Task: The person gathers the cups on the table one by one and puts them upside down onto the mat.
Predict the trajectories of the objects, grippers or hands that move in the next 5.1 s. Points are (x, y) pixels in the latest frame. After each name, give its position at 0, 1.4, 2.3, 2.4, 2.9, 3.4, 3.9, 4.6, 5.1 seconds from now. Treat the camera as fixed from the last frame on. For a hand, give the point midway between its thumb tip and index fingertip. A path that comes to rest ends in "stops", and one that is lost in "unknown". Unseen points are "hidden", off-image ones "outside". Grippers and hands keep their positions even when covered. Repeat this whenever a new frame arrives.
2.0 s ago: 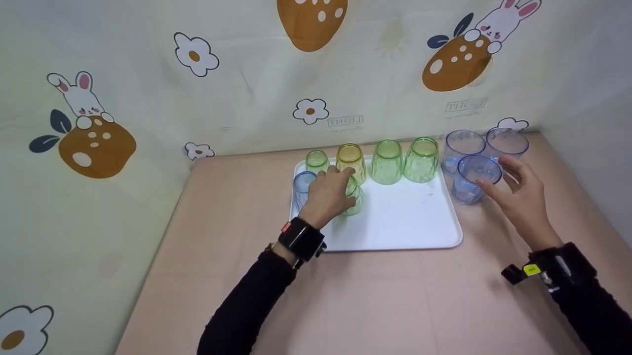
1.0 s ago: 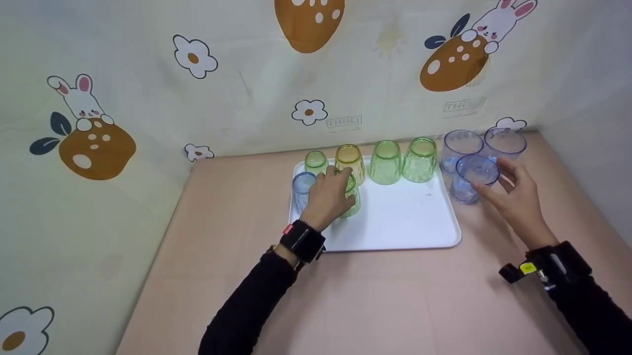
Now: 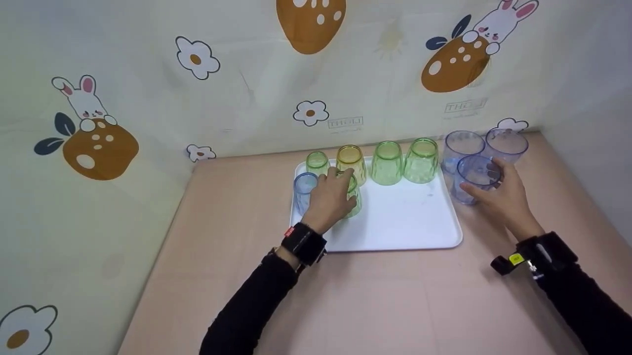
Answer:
clear blue plastic cup: (475, 180) (477, 181) (468, 165) (466, 164) (459, 164) (444, 173) (417, 191) (408, 199) (404, 193)
left hand: (350, 187) (369, 246) (367, 229) (369, 227) (378, 213) (383, 199) (387, 195) (395, 206) (390, 199)
right hand: (477, 173) (479, 176) (482, 163) (481, 162) (474, 157) (456, 167) (429, 185) (420, 194) (427, 189)

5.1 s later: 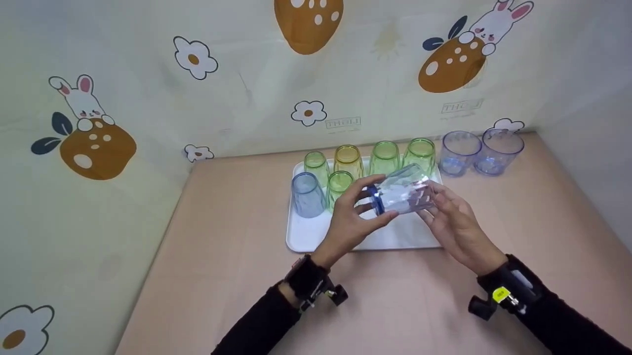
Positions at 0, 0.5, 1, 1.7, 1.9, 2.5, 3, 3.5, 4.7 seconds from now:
clear blue plastic cup: (401, 192) (381, 181) (378, 183) stops
left hand: (387, 198) (373, 182) (376, 177) (380, 176) (381, 178) (383, 182) (382, 184) (382, 184) (389, 217)
right hand: (424, 189) (450, 177) (475, 168) (496, 161) (499, 160) (510, 159) (504, 147) (500, 142) (507, 151)

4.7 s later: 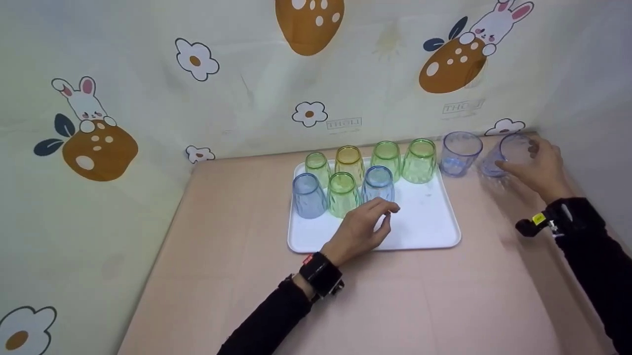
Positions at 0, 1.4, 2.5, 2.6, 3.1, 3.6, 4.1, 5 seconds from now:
clear blue plastic cup: (508, 157) (500, 131) (435, 165) (429, 170) (408, 190) stops
left hand: (391, 217) (376, 201) (385, 184) (387, 184) (396, 193) (395, 198) (396, 197) (403, 189)
right hand: (508, 151) (512, 131) (444, 161) (438, 166) (421, 186) (418, 190) (424, 185) (467, 156)

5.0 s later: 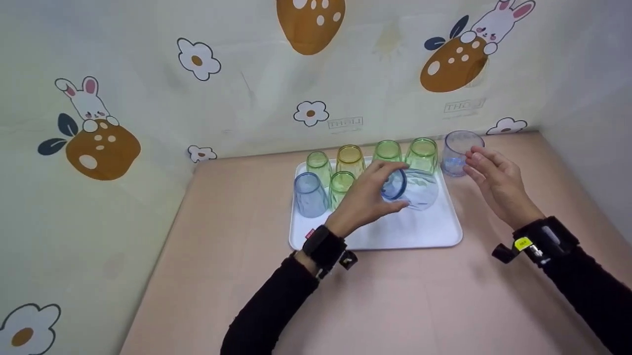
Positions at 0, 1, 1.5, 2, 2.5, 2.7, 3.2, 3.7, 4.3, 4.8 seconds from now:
left hand: (405, 188) (420, 180) (425, 180) (427, 178) (423, 182) (422, 182) (424, 181) (424, 180) (426, 178) (418, 180)
right hand: (469, 155) (482, 147) (484, 144) (483, 143) (480, 141) (476, 142) (467, 144) (462, 145) stops

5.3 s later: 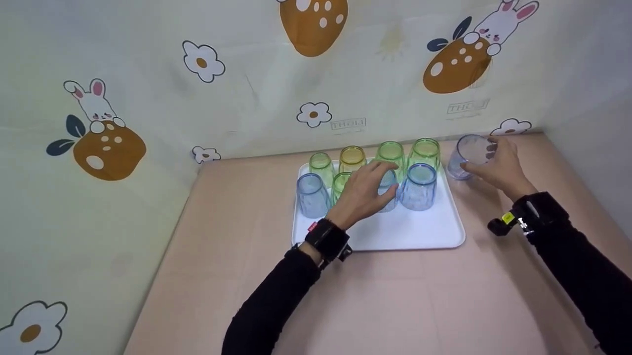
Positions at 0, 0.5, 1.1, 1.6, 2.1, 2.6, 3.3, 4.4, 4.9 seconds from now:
clear blue plastic cup: (470, 157) (472, 159) (465, 143) (455, 140) (423, 157) (410, 168) (395, 172) (384, 200) (379, 214)
left hand: (394, 179) (376, 178) (376, 173) (380, 168) (395, 161) (408, 169) (392, 176) (381, 203) (380, 217)
right hand: (473, 153) (477, 157) (472, 145) (462, 141) (431, 155) (421, 162) (437, 166) (453, 169) (454, 170)

